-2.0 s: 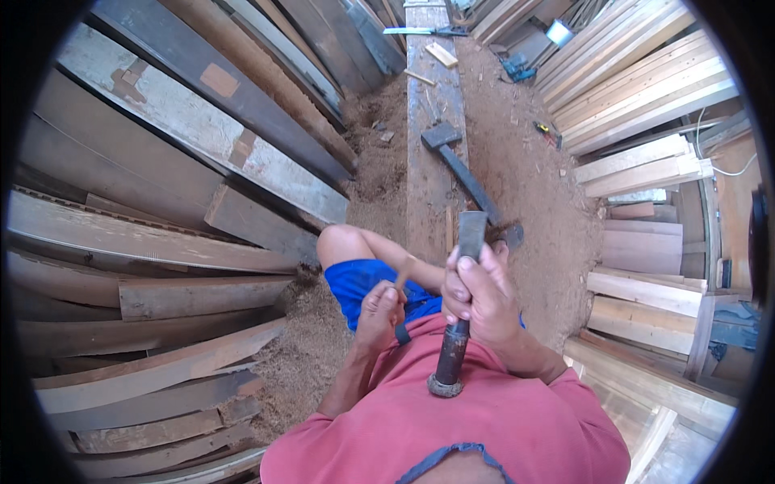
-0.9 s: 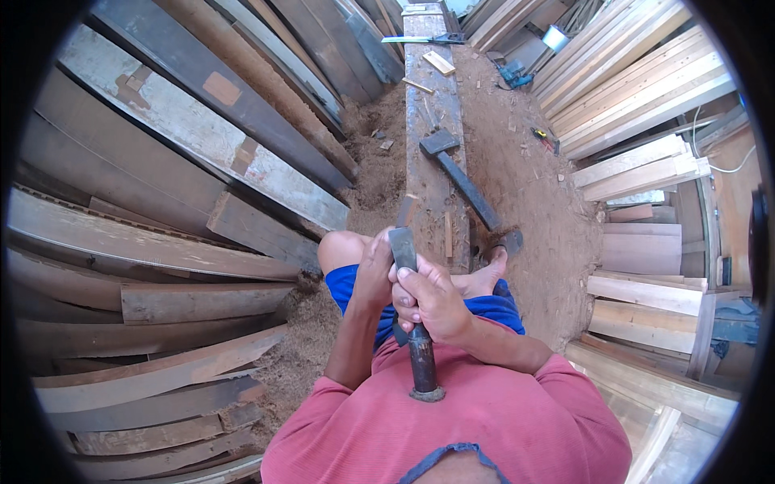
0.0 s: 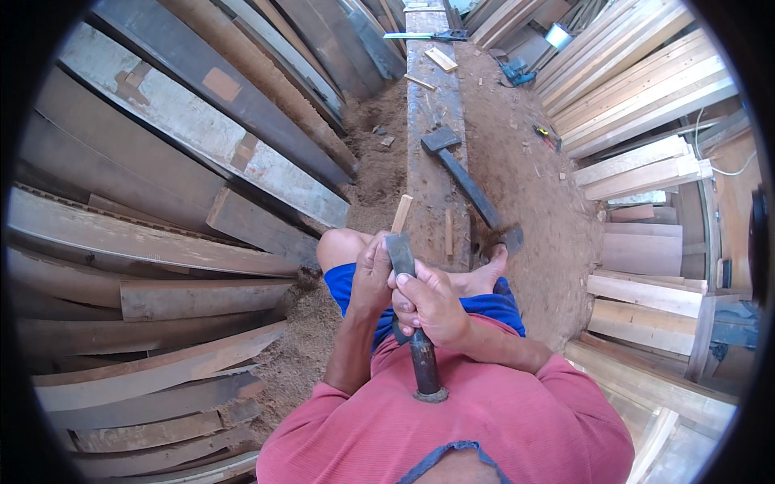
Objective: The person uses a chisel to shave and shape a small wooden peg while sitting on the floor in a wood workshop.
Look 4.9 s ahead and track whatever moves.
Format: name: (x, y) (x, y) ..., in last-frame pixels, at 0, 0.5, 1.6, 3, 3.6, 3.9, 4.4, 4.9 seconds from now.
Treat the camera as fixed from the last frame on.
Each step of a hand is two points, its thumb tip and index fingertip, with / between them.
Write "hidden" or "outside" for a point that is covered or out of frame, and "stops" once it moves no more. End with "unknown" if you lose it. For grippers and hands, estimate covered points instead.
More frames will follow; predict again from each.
metal chisel with dark handle: (414, 317) (474, 293) (426, 282) (440, 305) (411, 310) (414, 315) (471, 287) (411, 315)
small wooden peg: (400, 221) (412, 289) (392, 207) (412, 263) (399, 210) (396, 218) (409, 289) (401, 213)
left hand: (387, 239)/(406, 251) (406, 299)/(410, 309) (379, 215)/(398, 223) (393, 275)/(412, 288) (392, 231)/(404, 231) (385, 239)/(402, 244) (401, 295)/(413, 310) (382, 223)/(397, 239)
right hand: (402, 277)/(395, 283) (484, 246)/(474, 258) (423, 232)/(412, 232) (442, 265)/(433, 274) (397, 266)/(392, 274) (401, 277)/(394, 286) (475, 249)/(464, 253) (400, 273)/(393, 280)

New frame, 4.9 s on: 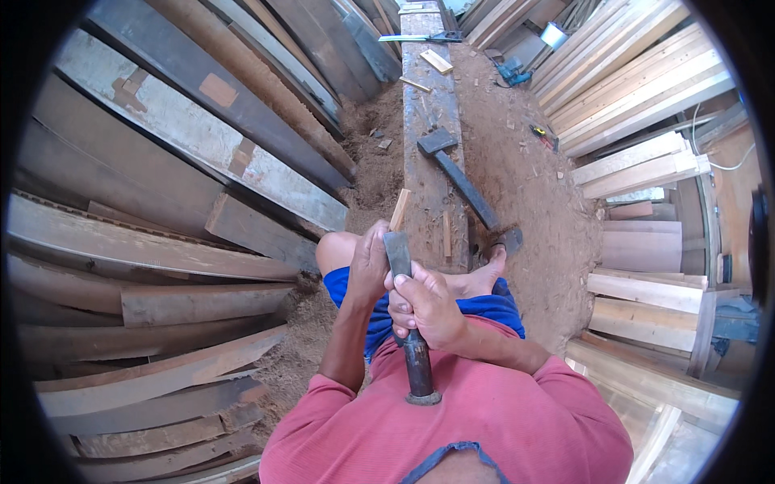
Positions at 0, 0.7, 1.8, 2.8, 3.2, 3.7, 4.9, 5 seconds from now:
metal chisel with dark handle: (409, 317) (419, 311) (488, 313) (463, 268) (432, 265) (454, 299) (440, 286) (422, 293)
small wooden peg: (398, 215) (398, 221) (412, 306) (414, 254) (401, 224) (420, 290) (387, 235) (390, 217)
left hand: (380, 226)/(395, 242) (383, 246)/(406, 254) (401, 291)/(413, 307) (401, 258)/(418, 280) (392, 236)/(410, 253) (403, 297)/(404, 305) (375, 246)/(393, 262) (377, 222)/(396, 237)
right hand: (398, 276)/(391, 282) (410, 281)/(400, 287) (473, 273)/(464, 270) (450, 234)/(444, 232) (439, 219)/(425, 218) (449, 263)/(438, 269) (440, 238)/(434, 241) (415, 245)/(408, 248)

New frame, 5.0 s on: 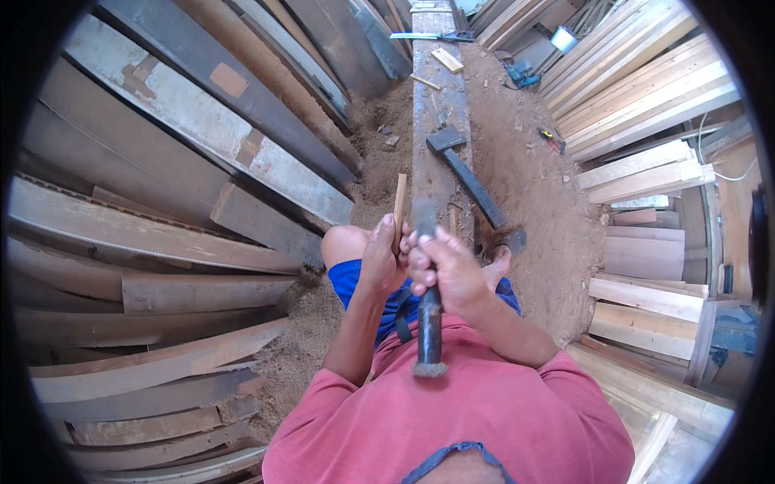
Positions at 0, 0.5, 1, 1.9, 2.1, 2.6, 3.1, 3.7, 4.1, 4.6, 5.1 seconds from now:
metal chisel with dark handle: (429, 288) (440, 304) (422, 307) (443, 267) (415, 307) (466, 271) (441, 267) (462, 294) (419, 306) (427, 304) (466, 274)
small wooden peg: (398, 212) (419, 253) (414, 208) (410, 217) (413, 200) (415, 267) (416, 225) (402, 275) (403, 272) (405, 269) (407, 265)
left hand: (385, 216)/(403, 232) (398, 263)/(414, 284) (392, 229)/(403, 248) (401, 227)/(421, 241) (394, 218)/(407, 233) (397, 275)/(415, 295) (406, 231)/(421, 247) (386, 281)/(399, 301) (390, 240)/(399, 250) (394, 244)/(406, 259) (394, 273)/(406, 290)
right hand: (423, 240)/(416, 243) (439, 263)/(429, 269) (412, 262)/(405, 267) (452, 218)/(441, 217) (410, 255)/(399, 259) (458, 231)/(446, 227) (450, 217)/(439, 217) (469, 246)/(457, 251) (413, 256)/(405, 263) (417, 255)/(411, 262) (458, 229)/(448, 223)

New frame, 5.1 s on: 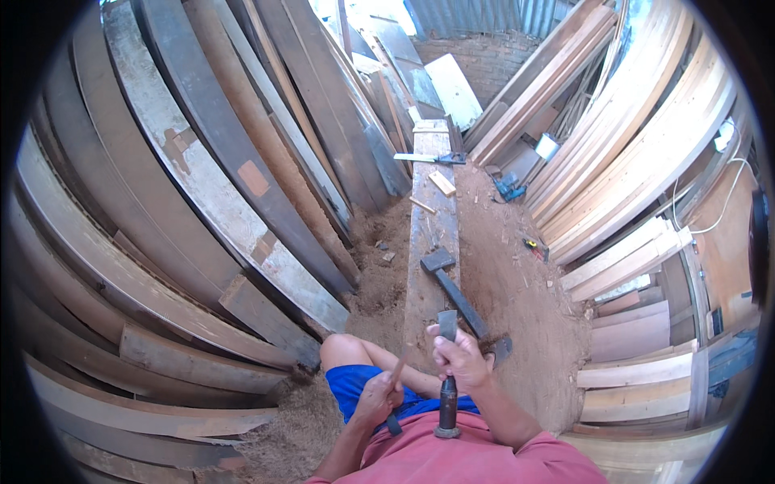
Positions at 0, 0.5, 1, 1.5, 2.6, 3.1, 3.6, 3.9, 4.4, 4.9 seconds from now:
metal chisel with dark handle: (448, 375) (440, 370) (431, 364) (400, 405) (407, 404) (411, 395) (448, 386) (431, 359) (396, 403) (443, 390)
small wooden peg: (397, 370) (417, 351) (393, 321) (395, 319) (397, 321) (389, 322) (389, 384) (405, 361) (390, 315) (393, 373)
left hand: (386, 376)/(396, 391) (404, 360)/(420, 372) (380, 327)/(398, 338) (377, 336)/(390, 348) (383, 344)/(391, 355) (377, 340)/(389, 355) (383, 394)/(386, 406) (393, 365)/(409, 382) (377, 330)/(392, 343) (382, 377)/(395, 394)
right hand: (441, 339)/(433, 335) (431, 340)/(427, 344) (434, 329)/(425, 325) (391, 374)/(384, 379) (396, 371)/(390, 377) (405, 357)/(400, 361) (447, 353)/(438, 353) (415, 336)/(408, 338) (394, 359)/(386, 363) (445, 356)/(438, 361)

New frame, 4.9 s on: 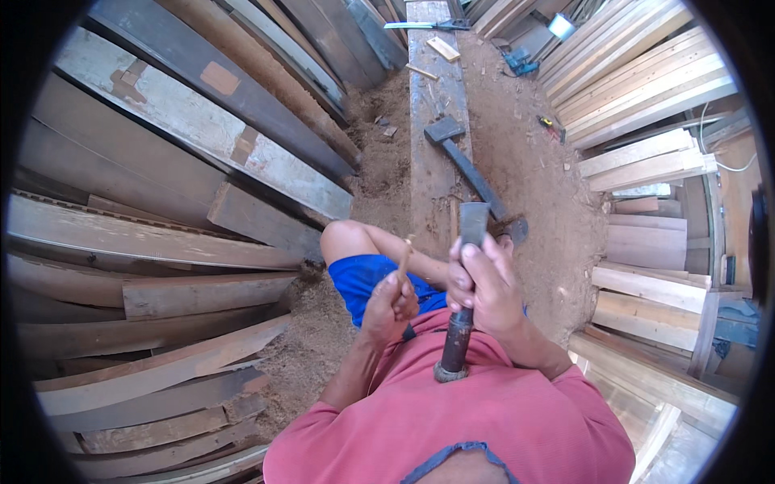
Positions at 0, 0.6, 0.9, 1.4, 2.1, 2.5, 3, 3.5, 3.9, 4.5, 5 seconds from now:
metal chisel with dark handle: (464, 293) (418, 312) (471, 292) (416, 308) (441, 271) (418, 310) (471, 290) (413, 309) (478, 302) (420, 312) (481, 269)
small wooden peg: (403, 264) (402, 207) (408, 274) (403, 202) (401, 213) (405, 204) (414, 270) (400, 205) (422, 295) (403, 215) (410, 264)
left hand: (390, 270)/(406, 291) (384, 231)/(404, 245) (393, 279)/(404, 298) (384, 225)/(402, 236) (387, 224)/(411, 236) (389, 222)/(402, 235) (404, 280)/(418, 297) (384, 219)/(400, 233) (406, 295)/(413, 309) (390, 231)/(409, 238) (396, 264)/(415, 286)
right hand: (466, 247)/(457, 254) (404, 270)/(397, 280) (472, 248)/(463, 255) (401, 263)/(394, 272) (447, 221)/(431, 216) (405, 263)/(395, 270) (477, 245)/(464, 249) (399, 264)/(391, 270) (484, 263)/(470, 269) (405, 271)/(398, 278) (471, 229)/(459, 228)

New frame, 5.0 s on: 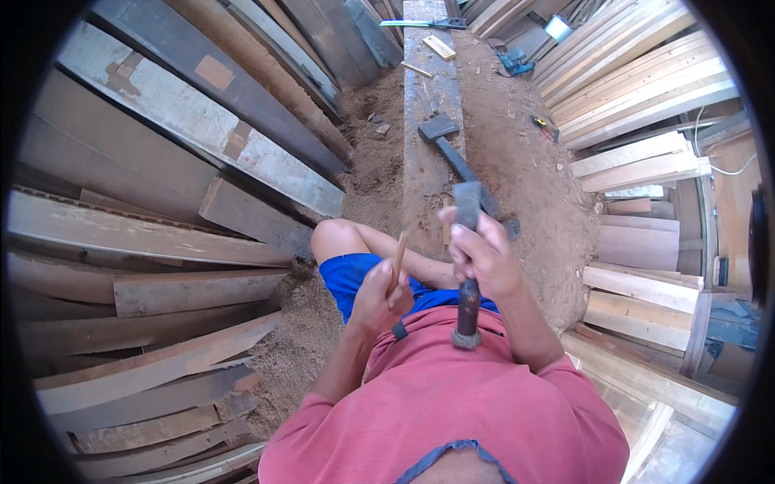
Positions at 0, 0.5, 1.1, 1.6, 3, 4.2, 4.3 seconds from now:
metal chisel with dark handle: (467, 266) (448, 243) (405, 310) (440, 256) (490, 284) (462, 255) (461, 259)
small wooden peg: (397, 263) (415, 237) (398, 193) (406, 241) (391, 279) (428, 247) (431, 245)
left hand: (383, 263)/(403, 285) (397, 243)/(420, 260) (375, 215)/(387, 232) (389, 256)/(402, 270) (390, 290)/(399, 302) (416, 257)/(427, 270) (418, 255)/(429, 270)
right hand: (456, 227)/(445, 225) (435, 206)/(429, 210) (392, 259)/(383, 266) (428, 215)/(419, 210) (501, 235)/(491, 239) (443, 228)/(443, 226) (445, 230)/(444, 228)

